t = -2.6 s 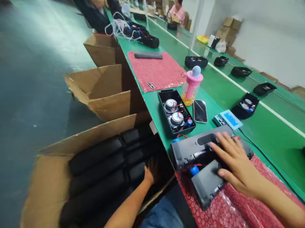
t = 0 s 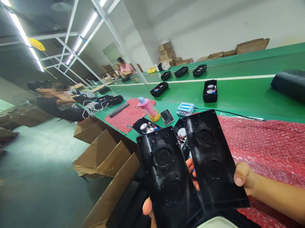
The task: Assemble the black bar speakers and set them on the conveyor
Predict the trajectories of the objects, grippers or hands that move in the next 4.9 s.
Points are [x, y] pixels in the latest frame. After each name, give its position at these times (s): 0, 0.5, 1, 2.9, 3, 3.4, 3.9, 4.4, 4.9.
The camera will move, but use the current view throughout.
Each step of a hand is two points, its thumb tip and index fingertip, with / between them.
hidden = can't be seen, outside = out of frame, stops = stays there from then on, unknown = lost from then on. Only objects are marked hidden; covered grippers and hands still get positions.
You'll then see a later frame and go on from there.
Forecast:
black speaker housing with drivers: [181, 134] [181, 134] [181, 134] [188, 141] [190, 143] [197, 150] [200, 151] [195, 141] [176, 140]
black speaker housing with drivers: hidden hidden [192, 165] [192, 165] [192, 165] [192, 165] [192, 165] [192, 165] [189, 151]
black curved speaker cover: [167, 177] [173, 182] [150, 185] [195, 153] [195, 153] [195, 153] [195, 153] [195, 153] [190, 143]
black curved speaker cover: [214, 158] [213, 161] [223, 135] hidden hidden [173, 149] [173, 151] [172, 138] [171, 137]
left hand: [140, 214]/[192, 159] [145, 200]/[192, 163] [118, 201]/[154, 165] [160, 169]/[148, 155] [172, 169]/[147, 157] [180, 169]/[152, 156] [178, 168]/[151, 156] [171, 148]/[167, 137] [176, 142]/[169, 122]
right hand: [242, 189]/[191, 167] [237, 182]/[194, 166] [214, 137]/[199, 120] unknown

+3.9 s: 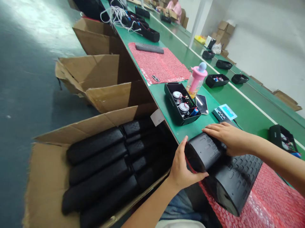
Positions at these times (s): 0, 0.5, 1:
black speaker housing with drivers: [205, 158] [209, 147] [192, 132]
black speaker housing with drivers: [229, 190] [229, 190] [231, 167]
black curved speaker cover: [237, 179] [237, 179] [236, 160]
black curved speaker cover: [206, 150] [224, 141] [212, 135]
left hand: [207, 174]/[186, 139] [221, 152]/[215, 135] [219, 147]/[215, 117]
right hand: [228, 147]/[201, 132] [270, 149]/[268, 143] [235, 159]/[227, 158]

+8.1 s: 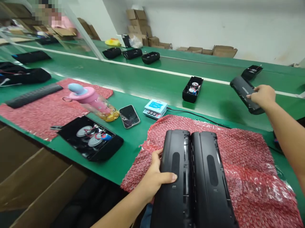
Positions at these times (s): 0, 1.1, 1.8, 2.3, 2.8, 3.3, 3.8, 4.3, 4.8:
black speaker housing with drivers: [173, 177] [178, 211] [197, 226] [172, 62] [185, 81] [192, 83] [246, 100] stops
black speaker housing with drivers: [212, 181] [212, 190] [238, 202] outside [288, 95] [266, 103] stops
black curved speaker cover: hidden hidden [241, 206] outside [292, 92] [268, 101] stops
black curved speaker cover: hidden hidden hidden [172, 60] [187, 77] [194, 80] [247, 96] stops
black speaker housing with drivers: [247, 94] [295, 179] [295, 179] [295, 179] [295, 179] [295, 179] [284, 170] [216, 165] [189, 158]
black speaker housing with drivers: [193, 89] [193, 89] [193, 89] [193, 89] [193, 89] [193, 89] [222, 92] hidden [293, 192]
left hand: [177, 175]/[166, 152] [179, 163]/[174, 157] [196, 181]/[182, 151] [179, 91]/[164, 59] [188, 82]/[182, 74] [194, 90]/[192, 84] [263, 191]/[282, 178] [197, 160]/[196, 167] [203, 168]/[197, 158]
right hand: [246, 93]/[255, 94] [206, 196]/[209, 165] [234, 192]/[235, 163] [286, 110]/outside unknown

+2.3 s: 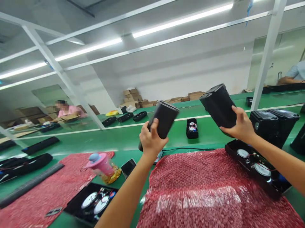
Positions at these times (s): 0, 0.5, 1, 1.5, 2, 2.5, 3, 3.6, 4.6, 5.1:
black speaker housing with drivers: [159, 125] [172, 126] [176, 126] [198, 129] stops
black speaker housing with drivers: [220, 109] [229, 117] [235, 122] stops
black curved speaker cover: [220, 108] [230, 116] [235, 120] stops
black curved speaker cover: [159, 124] [173, 122] [177, 124] [198, 127] stops
black speaker housing with drivers: [256, 167] [256, 167] [256, 167] [251, 163] [210, 182] [189, 184] [180, 167] [179, 167] [181, 168] [182, 167]
black speaker housing with drivers: [192, 128] [192, 128] [192, 128] [193, 127] [248, 136] [248, 172] [246, 168] [244, 164] stops
left hand: [167, 135]/[155, 123] [175, 125]/[169, 121] [180, 129]/[178, 125] [246, 187]/[251, 170] [195, 184]/[196, 191] [201, 189]/[195, 183] [195, 159]/[187, 160] [194, 154]/[184, 161] [176, 169]/[186, 162] [175, 168]/[185, 162]

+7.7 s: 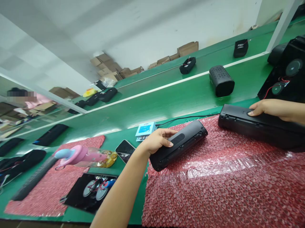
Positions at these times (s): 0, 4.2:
black speaker housing with drivers: [261, 128] [244, 124]
right hand: [248, 114]/[245, 117] [241, 116]/[242, 114]

